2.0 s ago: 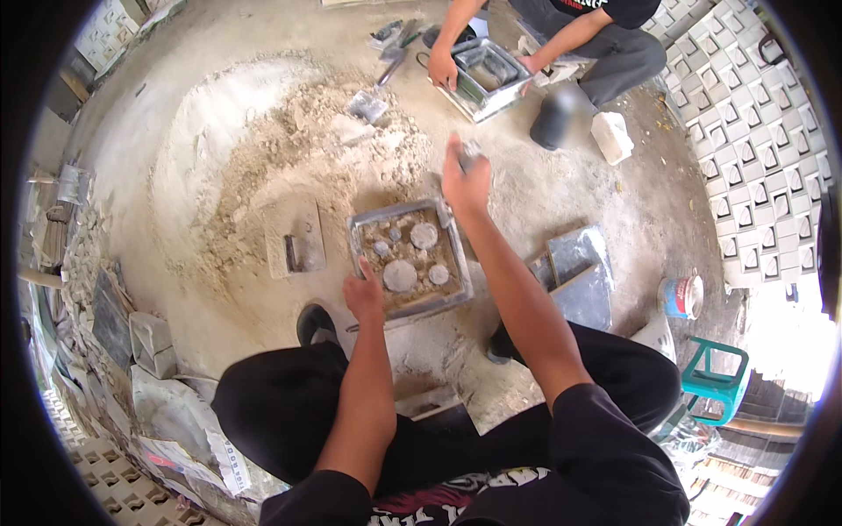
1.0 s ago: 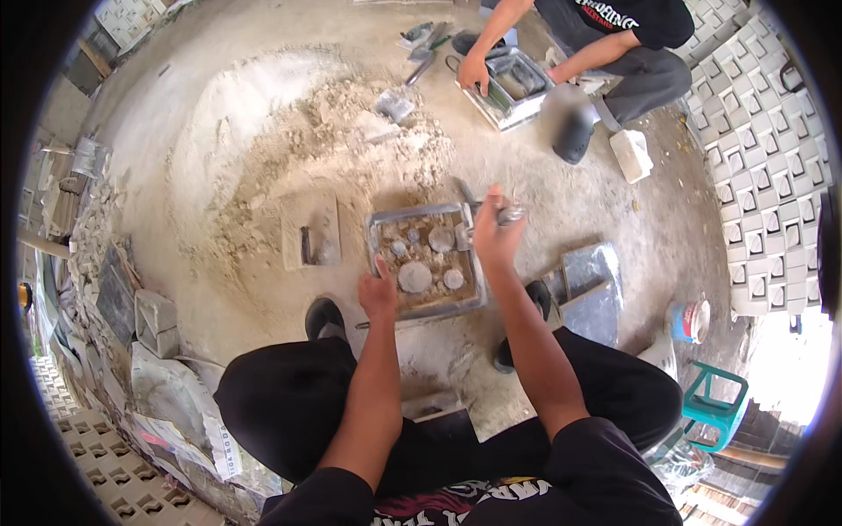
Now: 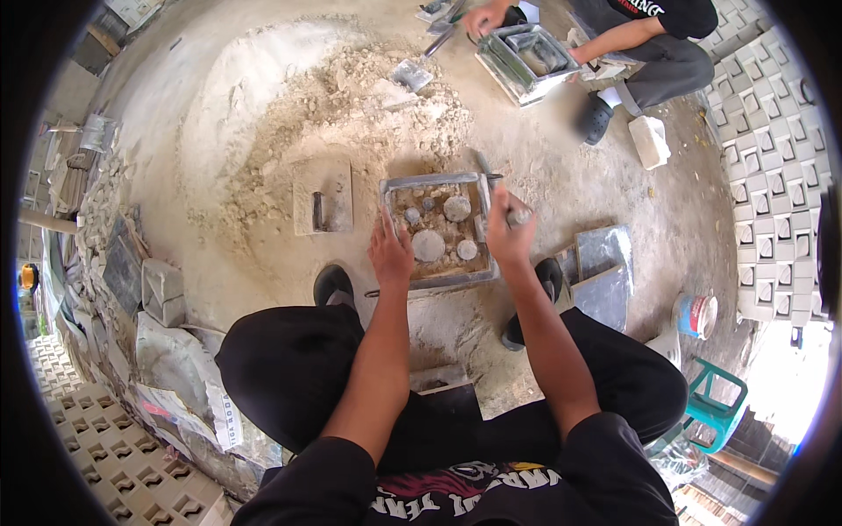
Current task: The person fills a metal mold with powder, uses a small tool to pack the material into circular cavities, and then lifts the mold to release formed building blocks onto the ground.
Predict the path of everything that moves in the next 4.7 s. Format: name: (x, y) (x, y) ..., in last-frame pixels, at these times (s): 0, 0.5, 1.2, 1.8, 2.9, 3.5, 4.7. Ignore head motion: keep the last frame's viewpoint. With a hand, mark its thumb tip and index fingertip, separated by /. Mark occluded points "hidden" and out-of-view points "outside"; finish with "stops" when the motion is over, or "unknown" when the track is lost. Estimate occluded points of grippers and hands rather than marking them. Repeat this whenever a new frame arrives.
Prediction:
metal tamping tool: (505, 222) (517, 222) (488, 216) (516, 214) (515, 221) (498, 228) (521, 216)
left hand: (403, 229)/(381, 211) (401, 228)/(381, 208) (396, 206)/(377, 194) (406, 237)/(380, 215) stops
right hand: (500, 184)/(497, 212) (513, 180)/(506, 211) (475, 185)/(482, 217) (508, 192)/(501, 219) (512, 189)/(503, 216) (504, 192)/(496, 230) (522, 188)/(519, 218)

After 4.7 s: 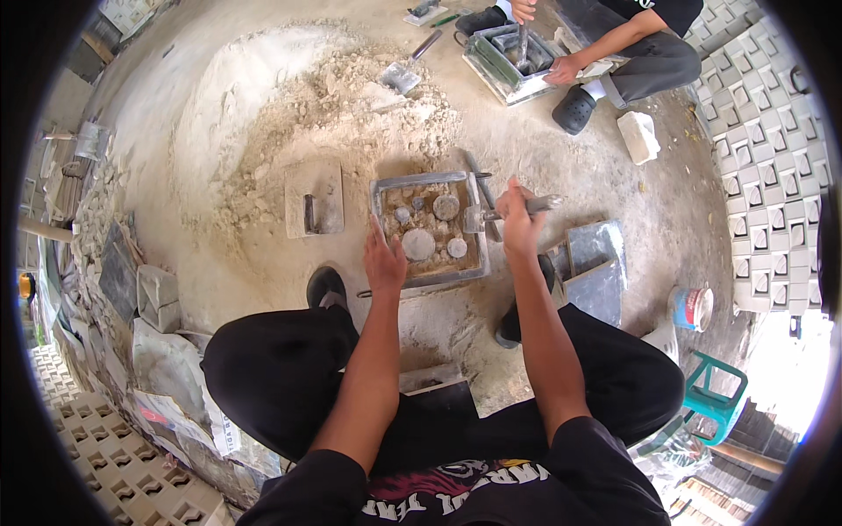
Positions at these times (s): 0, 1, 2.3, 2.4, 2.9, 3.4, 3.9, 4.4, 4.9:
metal tamping tool: (512, 210) (496, 202) (506, 197) (506, 196) (488, 166) (480, 166) (472, 170) (489, 161) (473, 159)
right hand: (513, 183)/(510, 212) (492, 174)/(490, 204) (510, 159)/(507, 191) (504, 157)/(500, 188) (473, 138)/(479, 158) (473, 135)/(479, 158) (464, 151)/(468, 146) (478, 157)/(490, 161) (454, 149)/(462, 162)

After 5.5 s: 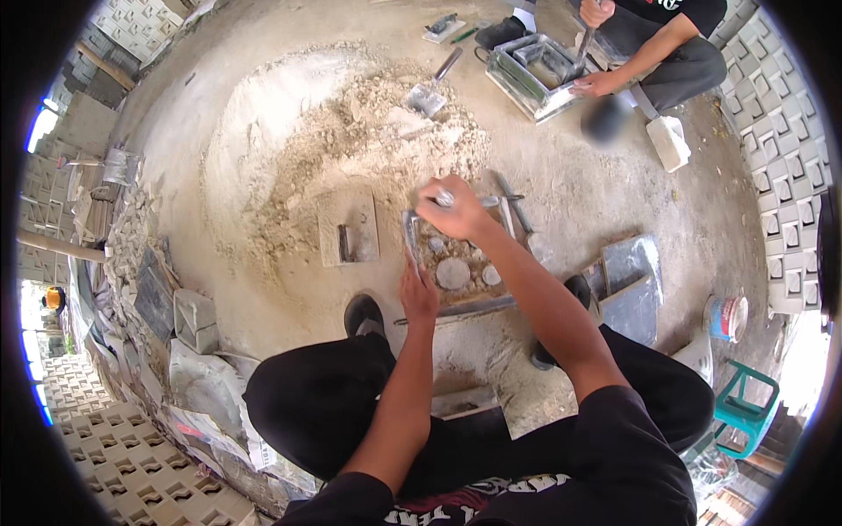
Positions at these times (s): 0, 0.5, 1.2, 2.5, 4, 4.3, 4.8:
metal tamping tool: (441, 206) (423, 211) (480, 211) (506, 197) (483, 187) (477, 200) (456, 194)
right hand: (410, 205)/(416, 208) (395, 209)/(401, 213) (446, 198)/(456, 206) (487, 185)/(492, 186) (470, 146)/(480, 183) (450, 177)/(460, 199) (436, 167)/(447, 188)

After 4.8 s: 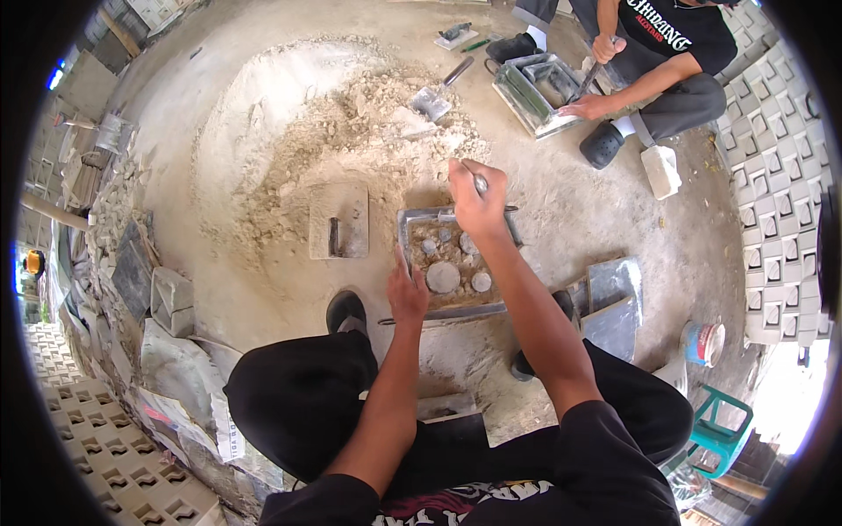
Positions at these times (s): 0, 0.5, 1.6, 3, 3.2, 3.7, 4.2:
metal tamping tool: (468, 196) (434, 205) (430, 224) (423, 195) (430, 194) (434, 208) (436, 223)
right hand: (453, 166)/(460, 189) (415, 180)/(425, 204) (414, 200)/(430, 221) (401, 165)/(413, 193) (408, 163)/(418, 190) (408, 185)/(418, 206) (405, 196)/(418, 219)

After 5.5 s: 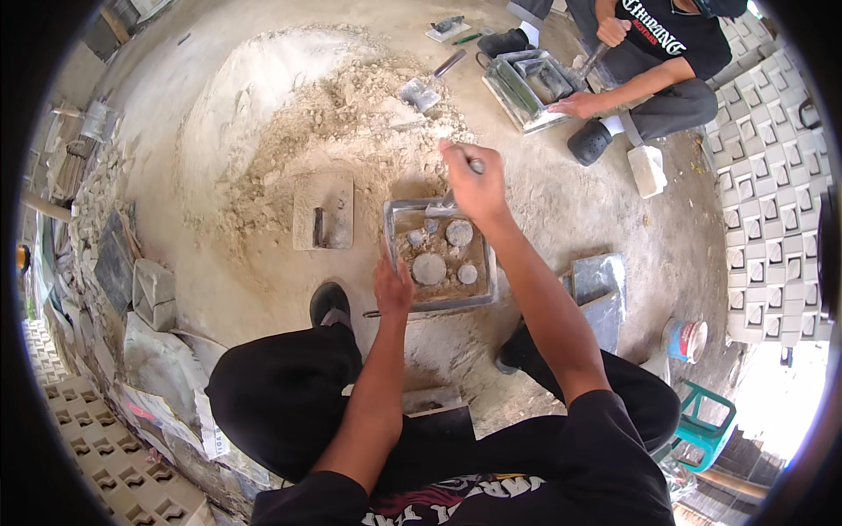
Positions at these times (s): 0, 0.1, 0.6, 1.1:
metal tamping tool: (459, 185) (478, 198) (454, 200) (416, 201)
right hand: (445, 153)/(454, 178) (449, 156)/(455, 181) (442, 155)/(450, 186) (395, 168)/(409, 193)

